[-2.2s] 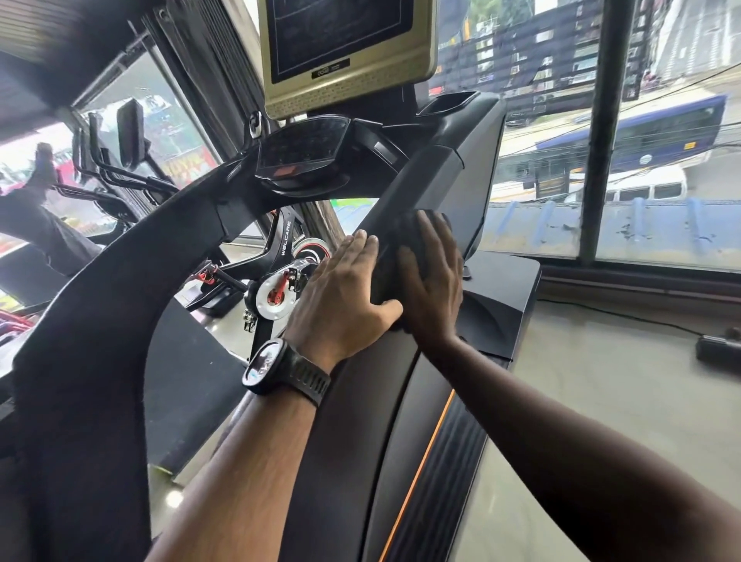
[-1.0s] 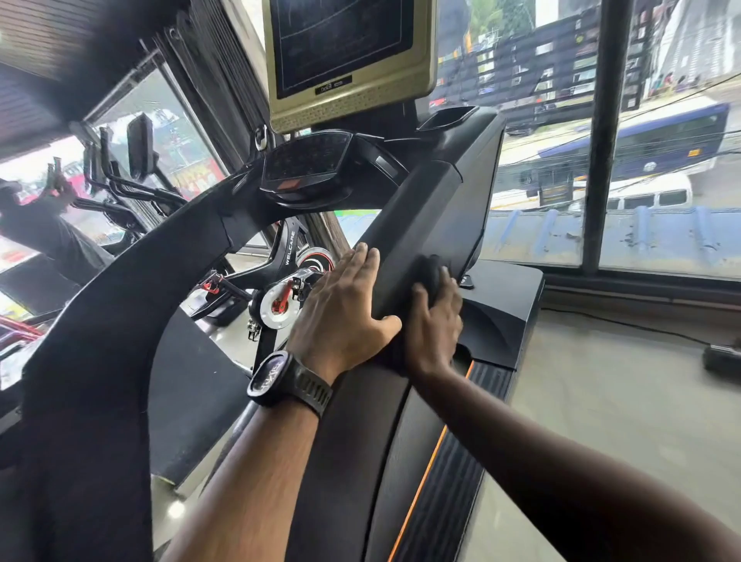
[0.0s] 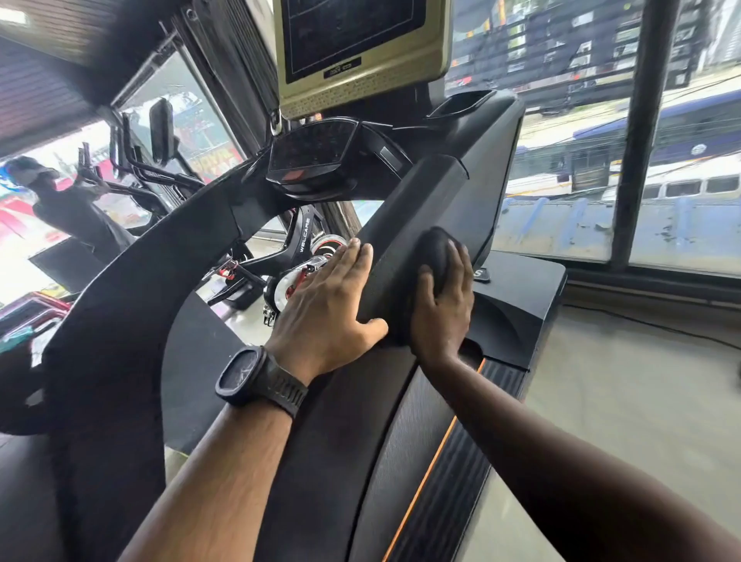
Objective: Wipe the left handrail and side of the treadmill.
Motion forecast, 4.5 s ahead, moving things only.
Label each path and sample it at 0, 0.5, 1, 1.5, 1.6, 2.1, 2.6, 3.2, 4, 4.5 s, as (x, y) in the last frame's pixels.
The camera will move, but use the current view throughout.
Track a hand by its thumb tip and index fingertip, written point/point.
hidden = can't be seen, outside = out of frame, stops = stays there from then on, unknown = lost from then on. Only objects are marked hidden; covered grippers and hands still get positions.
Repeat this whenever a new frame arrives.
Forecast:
black folded cleaning cloth: (432, 267) (424, 266) (430, 234) (453, 256) (426, 259) (434, 246) (462, 235) (461, 197) (468, 217) (443, 241)
left hand: (385, 318)/(367, 237) (403, 298)/(382, 220) (401, 297)/(384, 219) (406, 289)/(386, 211) (411, 289)/(389, 209) (407, 275)/(397, 203) (411, 270)/(408, 195) (427, 248)/(420, 175) (433, 240)/(424, 171) (435, 240)/(424, 171)
right hand: (427, 268)/(450, 239) (410, 269)/(431, 233) (421, 235)/(432, 200) (448, 247)/(468, 229) (421, 261)/(440, 228) (430, 248)/(447, 214) (454, 232)/(473, 209) (458, 193)/(471, 165) (465, 214)/(484, 194) (433, 243)/(450, 208)

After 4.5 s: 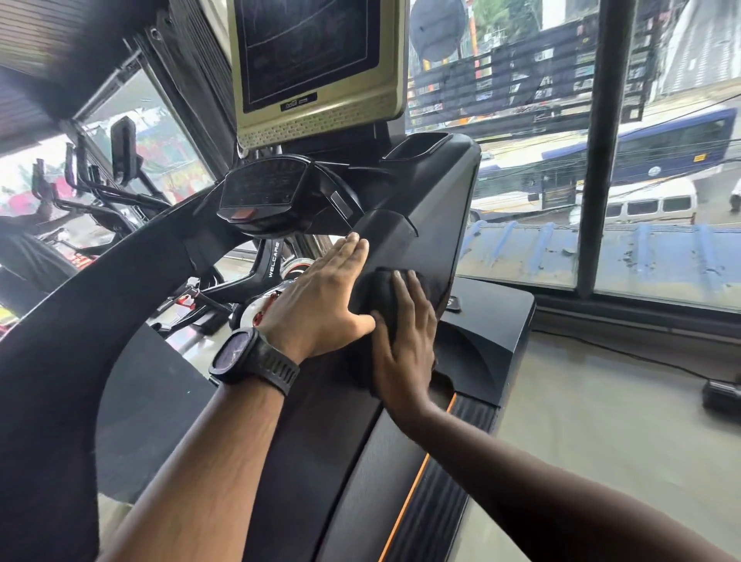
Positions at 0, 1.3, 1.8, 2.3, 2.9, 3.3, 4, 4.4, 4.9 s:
black folded cleaning cloth: (387, 311) (422, 285) (423, 251) (449, 230) (423, 228) (430, 220) (454, 190) (461, 170) (452, 228)
left hand: (373, 316)/(364, 234) (376, 311)/(366, 233) (395, 292)/(382, 210) (406, 271)/(394, 195) (407, 267)/(392, 191) (413, 260)/(395, 189) stops
right hand: (376, 314)/(395, 272) (413, 288)/(433, 265) (418, 261)/(434, 232) (445, 228)/(462, 211) (412, 233)/(415, 204) (428, 217)/(434, 188) (456, 184)/(461, 159) (462, 166)/(467, 145) (451, 230)/(458, 206)

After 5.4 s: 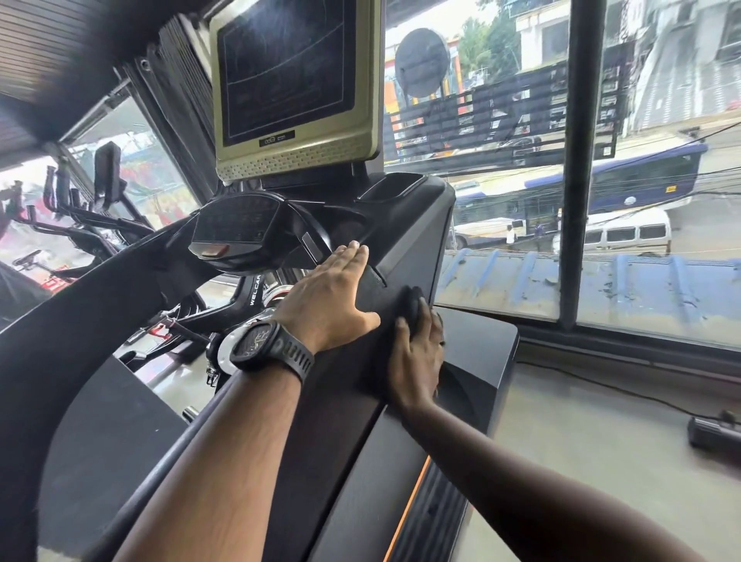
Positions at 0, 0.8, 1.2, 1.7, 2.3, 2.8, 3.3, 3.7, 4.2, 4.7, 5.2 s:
black folded cleaning cloth: (406, 321) (394, 274) (414, 245) (427, 298) (343, 371) (173, 408) hidden hidden hidden hidden hidden
left hand: (377, 310)/(365, 236) (378, 308)/(365, 235) (376, 311)/(365, 237) (376, 314)/(362, 238) (358, 354)/(334, 301) (133, 410)/(163, 394) unknown
right hand: (407, 318)/(421, 296) (384, 270)/(392, 238) (411, 237)/(414, 212) (426, 296)/(437, 278) (371, 353)/(373, 316) (175, 376)/(231, 320) unknown

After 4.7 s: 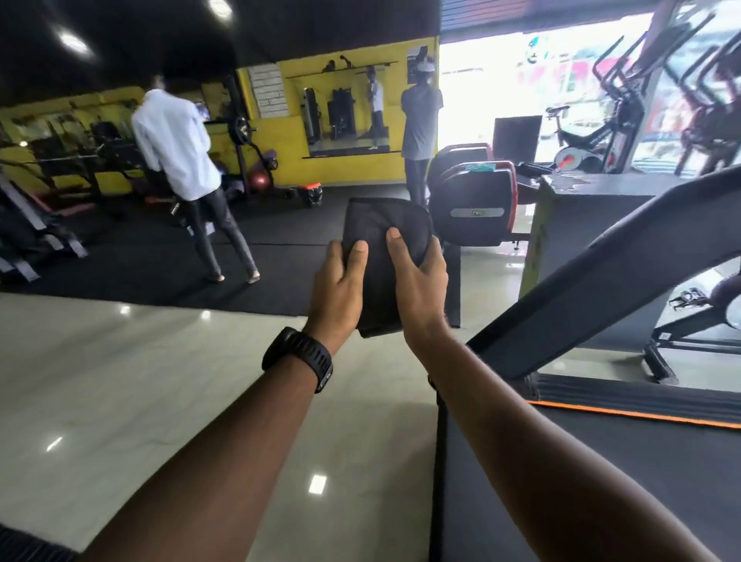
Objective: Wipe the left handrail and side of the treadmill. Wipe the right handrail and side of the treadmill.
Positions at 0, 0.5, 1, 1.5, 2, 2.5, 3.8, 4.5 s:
black folded cleaning cloth: (383, 262) (410, 210) (444, 188) (523, 170) (576, 164) (617, 154) (692, 176) (690, 188)
left hand: (359, 241)/(364, 249) (396, 195)/(400, 203) (431, 172)/(440, 181) (517, 157)/(516, 165) (570, 150)/(571, 160) (613, 142)/(611, 152) (687, 194)/(665, 203) (673, 203)/(636, 215)
right hand: (392, 231)/(401, 234) (417, 189)/(431, 194) (456, 174)/(465, 182) (533, 152)/(545, 162) (586, 144)/(607, 154) (628, 134)/(651, 145) (669, 179)/(678, 176) (654, 192)/(667, 196)

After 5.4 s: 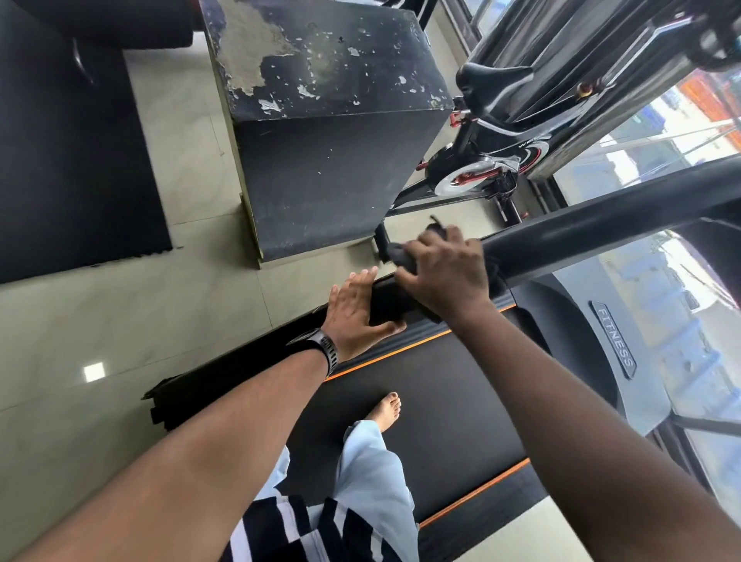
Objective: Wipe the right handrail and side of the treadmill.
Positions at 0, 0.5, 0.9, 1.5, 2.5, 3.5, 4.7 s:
black folded cleaning cloth: (442, 267) (459, 259) (454, 258) (447, 279) (453, 268) (489, 250) (475, 251)
left hand: (402, 322)/(372, 268) (409, 318)/(388, 260) (410, 319)/(387, 261) (411, 316)/(388, 262) (409, 319)/(389, 263) (416, 277)/(409, 255) (409, 271)/(399, 252)
right hand: (399, 269)/(416, 257) (422, 262)/(441, 248) (414, 258)/(433, 249) (410, 286)/(425, 263) (418, 275)/(427, 255) (448, 240)/(465, 228) (438, 260)/(444, 254)

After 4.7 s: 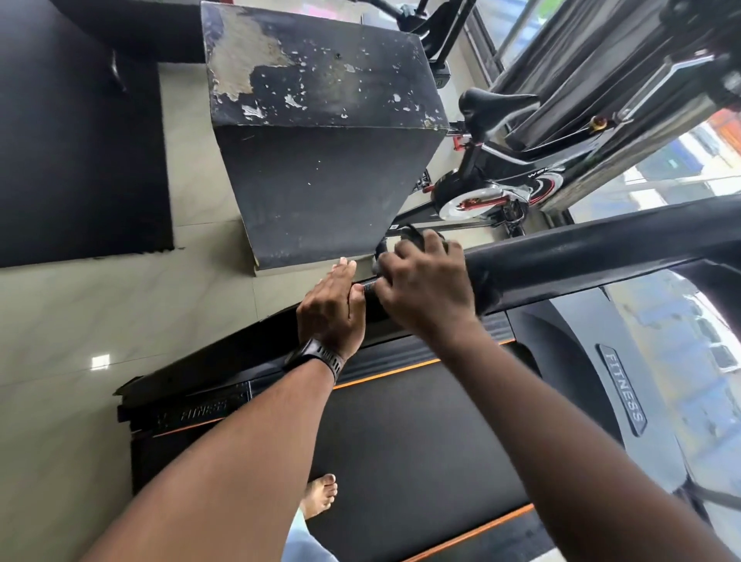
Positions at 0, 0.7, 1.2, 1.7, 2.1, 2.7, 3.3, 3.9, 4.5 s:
black folded cleaning cloth: (426, 271) (454, 269) (433, 288) (421, 285) (430, 282) (423, 272) (455, 265) (433, 279) (457, 271)
right hand: (383, 278)/(395, 272) (415, 279)/(431, 256) (390, 298)/(403, 267) (384, 305)/(389, 276) (392, 299)/(403, 269) (374, 276)/(388, 266) (411, 257)/(427, 250) (394, 298)/(402, 272) (407, 255)/(423, 246)

